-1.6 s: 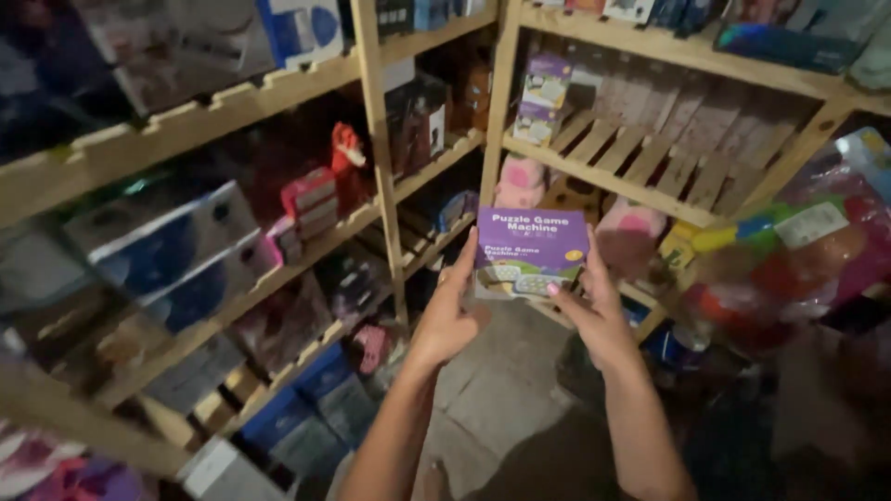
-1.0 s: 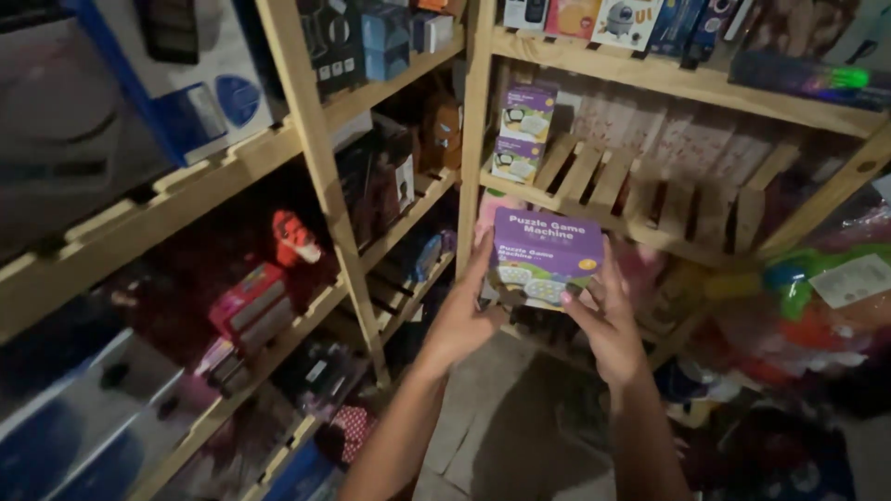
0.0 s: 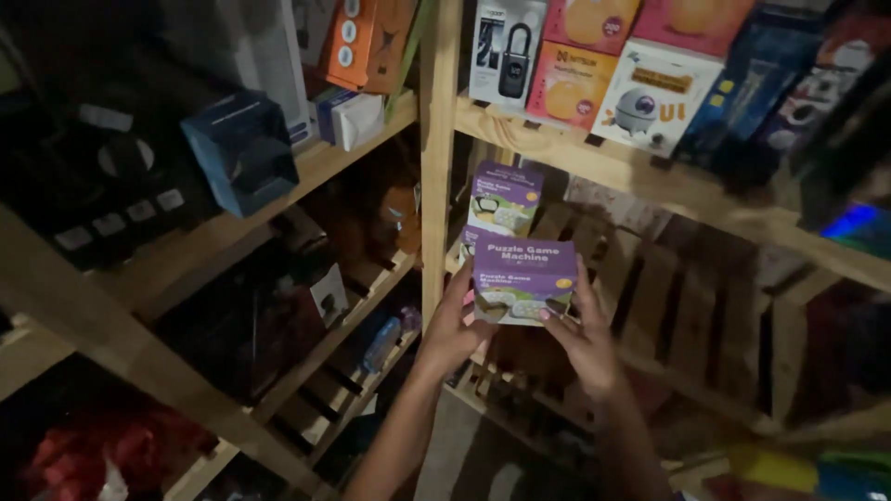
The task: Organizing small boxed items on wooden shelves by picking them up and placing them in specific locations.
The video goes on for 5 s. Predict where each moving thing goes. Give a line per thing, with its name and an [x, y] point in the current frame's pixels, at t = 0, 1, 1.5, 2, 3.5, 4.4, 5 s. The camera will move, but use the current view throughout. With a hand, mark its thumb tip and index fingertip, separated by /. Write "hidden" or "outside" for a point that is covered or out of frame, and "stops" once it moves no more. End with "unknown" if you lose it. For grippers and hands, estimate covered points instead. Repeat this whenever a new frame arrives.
purple Puzzle Game Machine box: [523, 281] [494, 209] [489, 202] [499, 195] stops
left hand: [493, 326]/[475, 254] [468, 242]/[460, 182] [472, 232]/[462, 178] [476, 219]/[465, 164] [477, 229]/[478, 157] [649, 366]/[682, 277] [774, 456]/[856, 366]
right hand: [539, 314]/[576, 257] [488, 234]/[519, 204] [493, 205]/[503, 192] [514, 204]/[536, 202] [542, 234]/[585, 200] [776, 431]/outside outside

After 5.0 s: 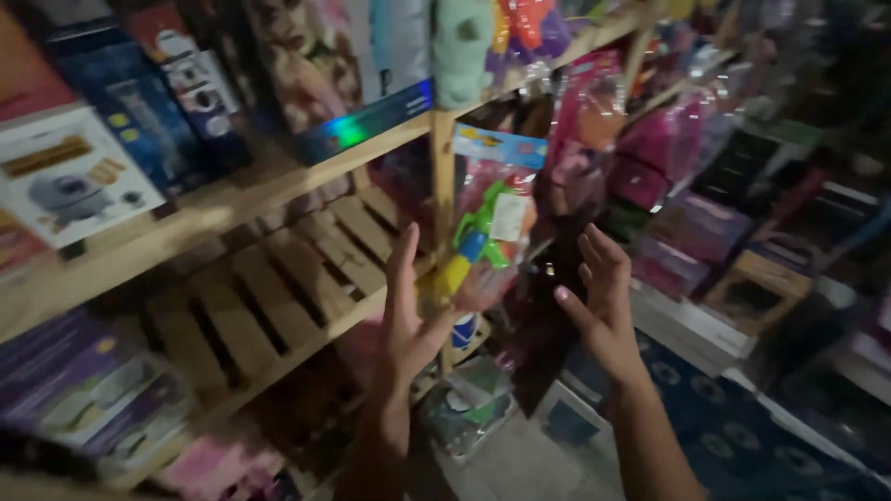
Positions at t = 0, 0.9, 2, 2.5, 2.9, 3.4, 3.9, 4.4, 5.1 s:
left hand: [447, 303]/[412, 224] [854, 481]/outside outside outside outside outside outside outside outside
right hand: [558, 292]/[597, 236] outside unknown

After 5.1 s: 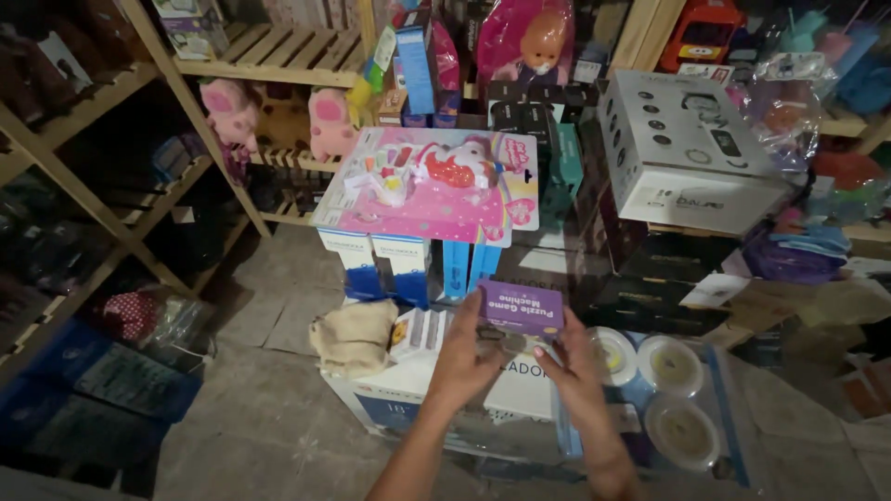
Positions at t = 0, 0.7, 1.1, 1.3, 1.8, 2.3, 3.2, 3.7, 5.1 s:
purple Puzzle Game Machine box: [519, 317] [543, 308] [543, 303] [521, 311] [411, 334] [133, 364] outside outside [48, 10]
left hand: [512, 343]/[481, 286] [522, 357]/[492, 274] [499, 392]/[472, 272] [481, 451]/[409, 306] outside/[244, 406] outside outside outside outside
right hand: [535, 352]/[560, 305] [567, 351]/[601, 293] [594, 370]/[626, 288] [574, 373]/[601, 290] [470, 386]/[489, 303] [186, 425]/[226, 326] outside outside [36, 14]/outside

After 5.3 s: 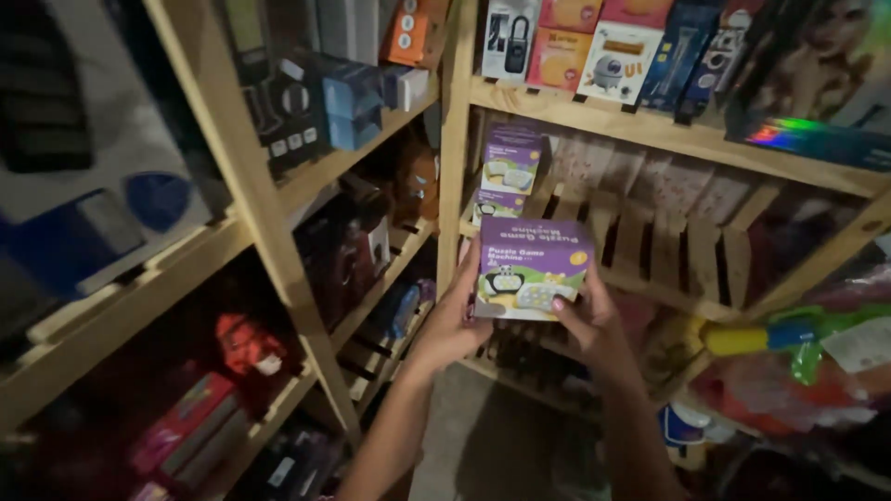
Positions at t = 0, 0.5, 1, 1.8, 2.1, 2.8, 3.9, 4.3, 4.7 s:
purple Puzzle Game Machine box: [535, 270] [528, 202] [521, 167] [523, 135] stops
left hand: [486, 325]/[478, 233] [502, 230]/[486, 171] [493, 187]/[487, 144] [503, 129]/[491, 109] [501, 119]/[490, 100] [501, 119]/[493, 103] [489, 127]/[472, 102] [504, 143]/[492, 113] [575, 163]/[568, 141]
right hand: [556, 299]/[589, 253] [545, 216]/[566, 178] [522, 185]/[547, 149] [529, 139]/[545, 118] [529, 123]/[539, 120] [525, 107]/[536, 127] [548, 160]/[558, 135] [571, 167]/[584, 144] [662, 208]/[683, 181]

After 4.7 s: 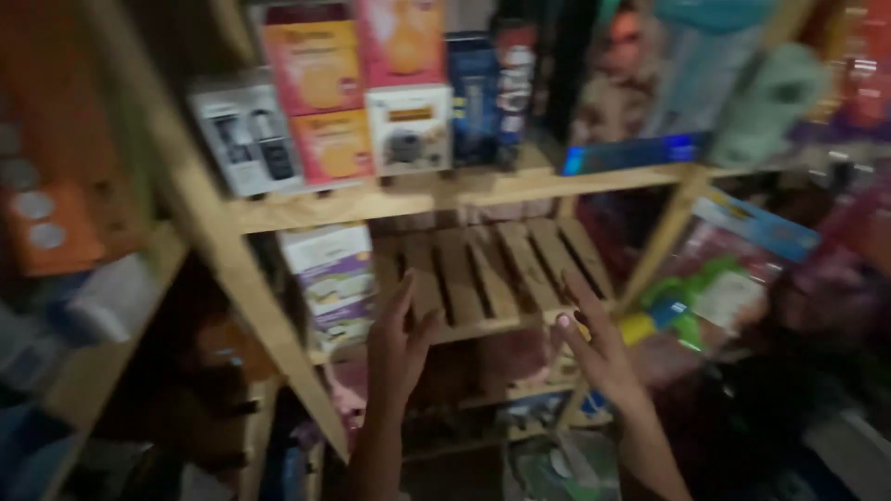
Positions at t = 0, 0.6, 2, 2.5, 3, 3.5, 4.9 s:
left hand: [439, 306]/[411, 270] [797, 403]/[815, 337] outside outside outside outside outside
right hand: [564, 316]/[566, 272] outside unknown

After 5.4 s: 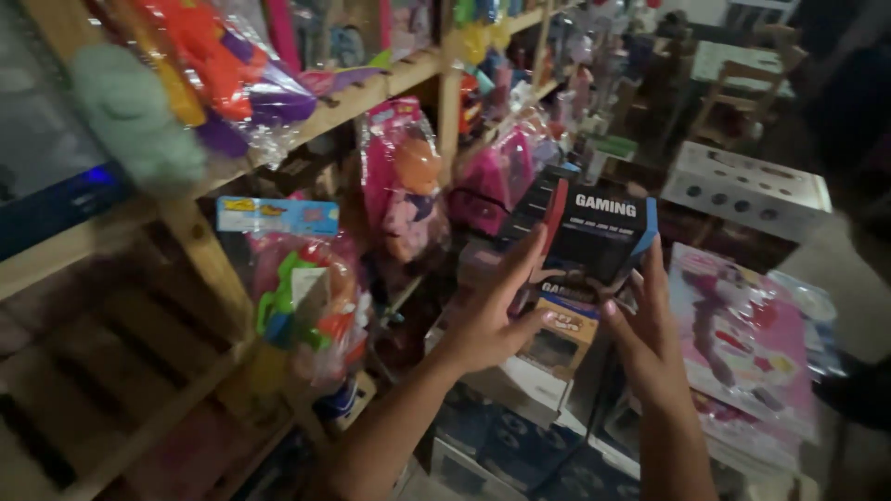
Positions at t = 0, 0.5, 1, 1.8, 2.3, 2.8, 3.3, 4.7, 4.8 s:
black GAMING box with red and blue sides: [592, 245] [493, 267] [406, 315] [329, 356] [256, 388] outside outside outside outside
left hand: [553, 314]/[547, 232] [466, 345]/[442, 266] [369, 424]/[328, 338] [294, 489]/[235, 407] outside/[166, 469] outside outside outside outside
right hand: [602, 305]/[653, 237] [515, 322]/[547, 246] [439, 374]/[467, 287] [371, 421]/[387, 322] [312, 434]/[295, 327] outside/[1, 496] outside outside outside

